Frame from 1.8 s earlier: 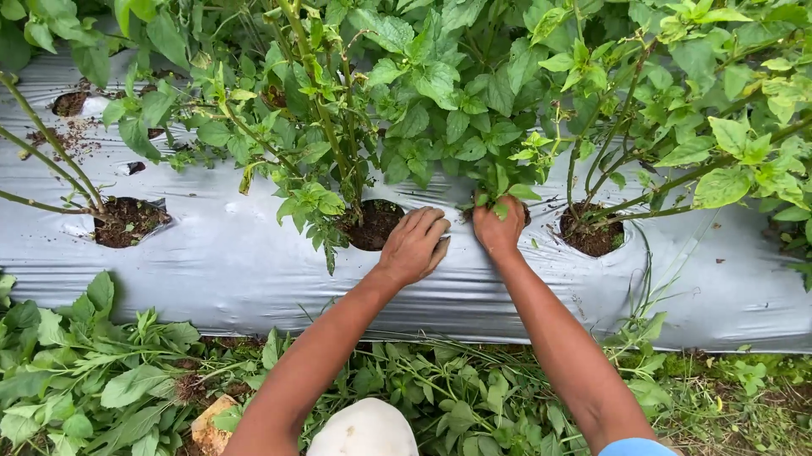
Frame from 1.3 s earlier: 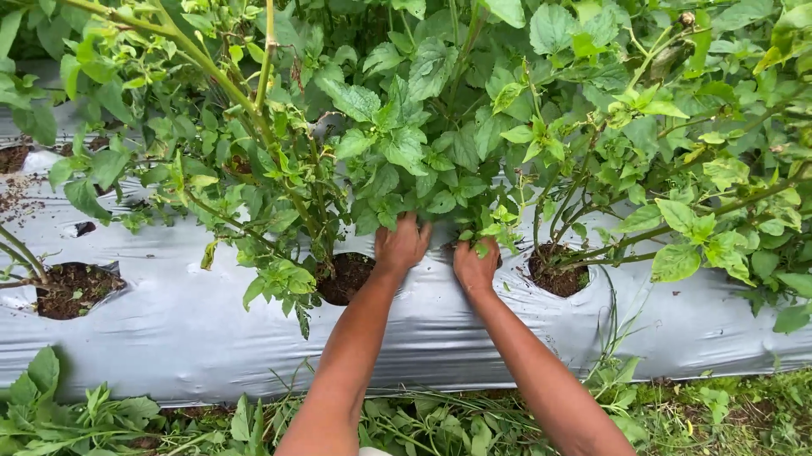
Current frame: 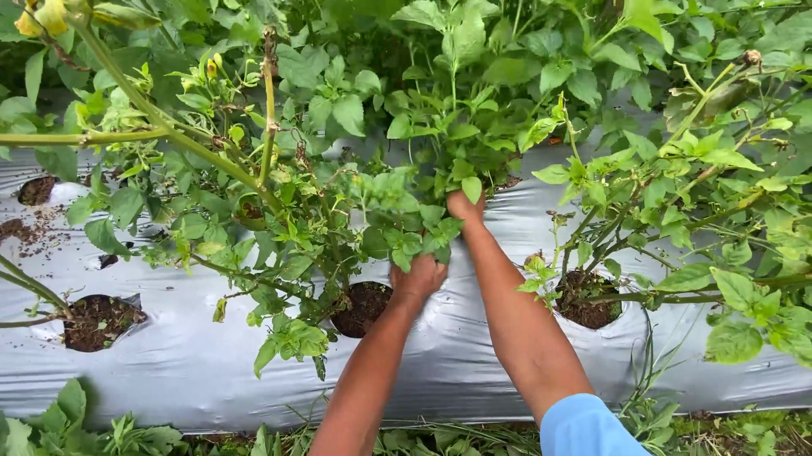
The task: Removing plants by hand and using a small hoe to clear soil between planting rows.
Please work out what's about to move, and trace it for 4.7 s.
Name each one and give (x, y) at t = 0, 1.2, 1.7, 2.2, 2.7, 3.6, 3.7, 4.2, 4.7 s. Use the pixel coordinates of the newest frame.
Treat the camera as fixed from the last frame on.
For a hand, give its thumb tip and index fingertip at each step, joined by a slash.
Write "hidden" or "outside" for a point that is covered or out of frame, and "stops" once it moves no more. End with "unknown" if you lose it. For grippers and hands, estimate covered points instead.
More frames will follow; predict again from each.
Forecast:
bunch of broad-leaved weeds: (444, 146) (429, 159) (477, 167) (482, 129) (463, 122) (466, 135) (469, 138) (477, 152) (486, 201)
left hand: (456, 261)/(439, 256) (433, 244)/(428, 237) (434, 245)/(429, 217) (438, 241)/(435, 219) (441, 242)/(438, 219) (443, 241)/(440, 219) (445, 240)/(441, 218) (444, 246)/(441, 223) (449, 254)/(442, 254)
right hand: (448, 195)/(455, 189) (445, 200)/(456, 174) (437, 234)/(448, 201) (472, 162)/(483, 162) (454, 166)/(461, 170) (452, 195)/(459, 196) (451, 197)/(456, 198) (447, 238)/(451, 241) (478, 282)/(480, 287)

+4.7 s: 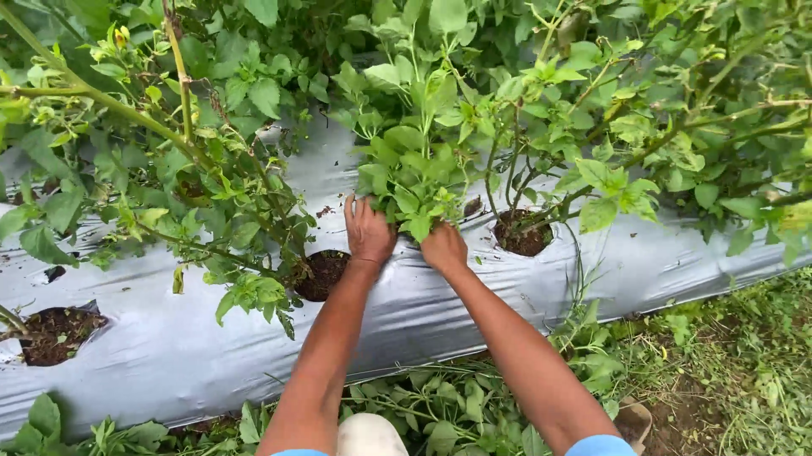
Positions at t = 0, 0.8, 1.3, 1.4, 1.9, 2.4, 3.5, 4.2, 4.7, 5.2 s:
bunch of broad-leaved weeds: (416, 162) (372, 284) (370, 367) (362, 391) (361, 390) (355, 387) (368, 401) stops
thin long-bladed grass tuft: (581, 291) (581, 291) (581, 291) (581, 291) (581, 291) (581, 291) (581, 291) (587, 280) (590, 299) (618, 306)
left hand: (390, 216)/(384, 217) (425, 378)/(449, 325) (462, 424)/(448, 393) (461, 430)/(449, 392) (456, 438)/(462, 386) (441, 439)/(464, 410) (508, 301)/(515, 276) (505, 299)/(517, 275) (532, 319)/(540, 295) (591, 349)/(609, 333)
right hand: (424, 239)/(428, 244) (473, 346)/(472, 338) (494, 380)/(485, 371) (493, 389)/(477, 378) (504, 396)/(485, 378) (498, 367)/(491, 322) (527, 244)/(535, 234) (534, 231)/(536, 230) (560, 270)/(556, 271) (646, 412)/(643, 415)

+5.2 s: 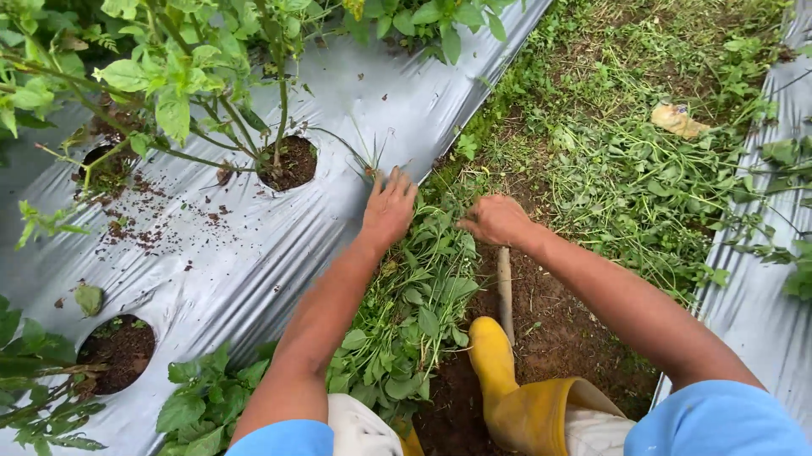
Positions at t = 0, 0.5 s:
left hand: (410, 211)/(412, 188) (404, 227)/(405, 209)
right hand: (467, 226)/(469, 229) (495, 304)/(509, 282)

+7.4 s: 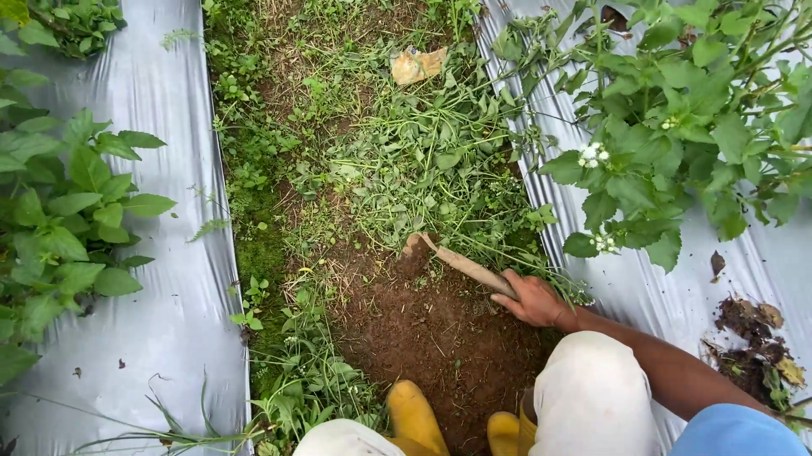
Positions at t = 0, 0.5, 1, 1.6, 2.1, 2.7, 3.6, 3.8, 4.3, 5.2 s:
small hoe with wooden handle: (462, 265) (462, 121) (460, 174) (473, 302) (469, 316) (468, 327) (467, 335) (468, 335) (467, 336) (507, 267)
pile of wilted cut weeds: (425, 165) (425, 165) (416, 191) (469, 272) (460, 292) (461, 302) (461, 310) (462, 310) (463, 313) (461, 323)
right hand: (496, 299)/(502, 283) (474, 169)/(486, 173) (457, 214)/(467, 217) (471, 343)/(473, 349) (466, 360)/(469, 364) (461, 374)/(466, 379) (457, 382)/(464, 389) (459, 382)/(464, 385) (456, 379)/(461, 385) (498, 301)/(506, 308)

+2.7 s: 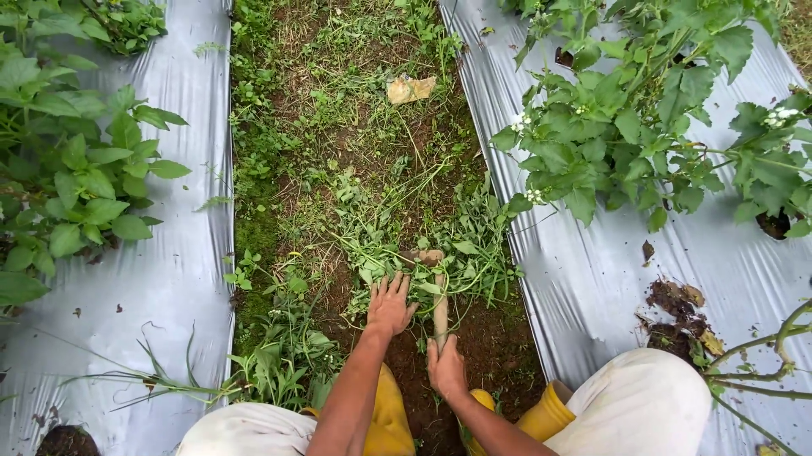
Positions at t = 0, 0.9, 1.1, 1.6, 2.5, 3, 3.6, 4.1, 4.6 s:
small hoe with wooden handle: (440, 301) (439, 309) (440, 308) (439, 309) (477, 249) (472, 287) (465, 319) (471, 253) (474, 235)
pile of wilted cut weeds: (429, 251) (429, 259) (430, 259) (431, 261) (429, 272) (433, 287) (428, 301) (417, 307) (413, 308)
left hand: (418, 303)/(408, 276) (412, 310)/(409, 283) (411, 310)/(408, 282) (412, 310)/(408, 282) (413, 317)/(410, 289) (410, 324)/(409, 293) (408, 328)/(408, 288) (405, 330)/(418, 297) (408, 334)/(418, 297)
right hand: (431, 343)/(436, 348) (427, 350)/(433, 358) (429, 350)/(433, 355) (426, 347)/(430, 355) (467, 277)/(475, 288) (452, 324)/(460, 338) (448, 355)/(447, 370) (459, 288)/(463, 296) (471, 262)/(474, 277)

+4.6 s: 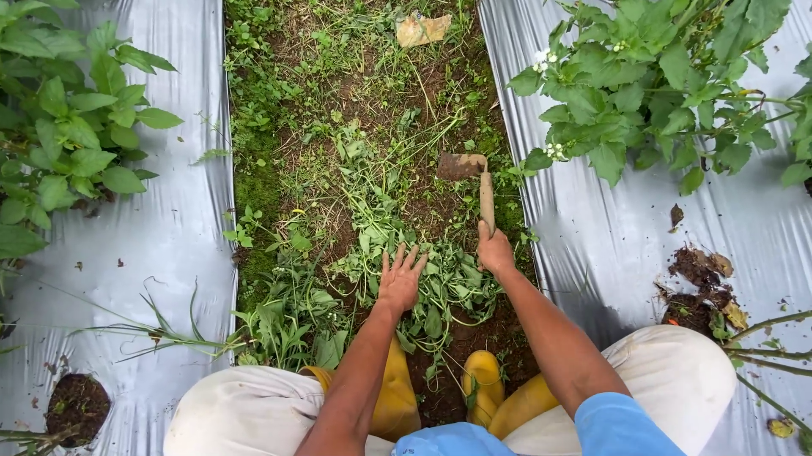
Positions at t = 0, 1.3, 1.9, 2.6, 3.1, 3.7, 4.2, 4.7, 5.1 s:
small hoe with wooden handle: (486, 194) (476, 253) (469, 246) (488, 191) (484, 180) (489, 209) (481, 260) (465, 256) (477, 224)
right hand: (482, 222)/(484, 238) (467, 285)/(465, 302) (461, 281)/(458, 294) (485, 218)/(486, 233) (482, 207)/(486, 224) (491, 236)/(498, 250) (470, 290)/(466, 311) (456, 287)/(454, 301) (474, 254)/(477, 271)

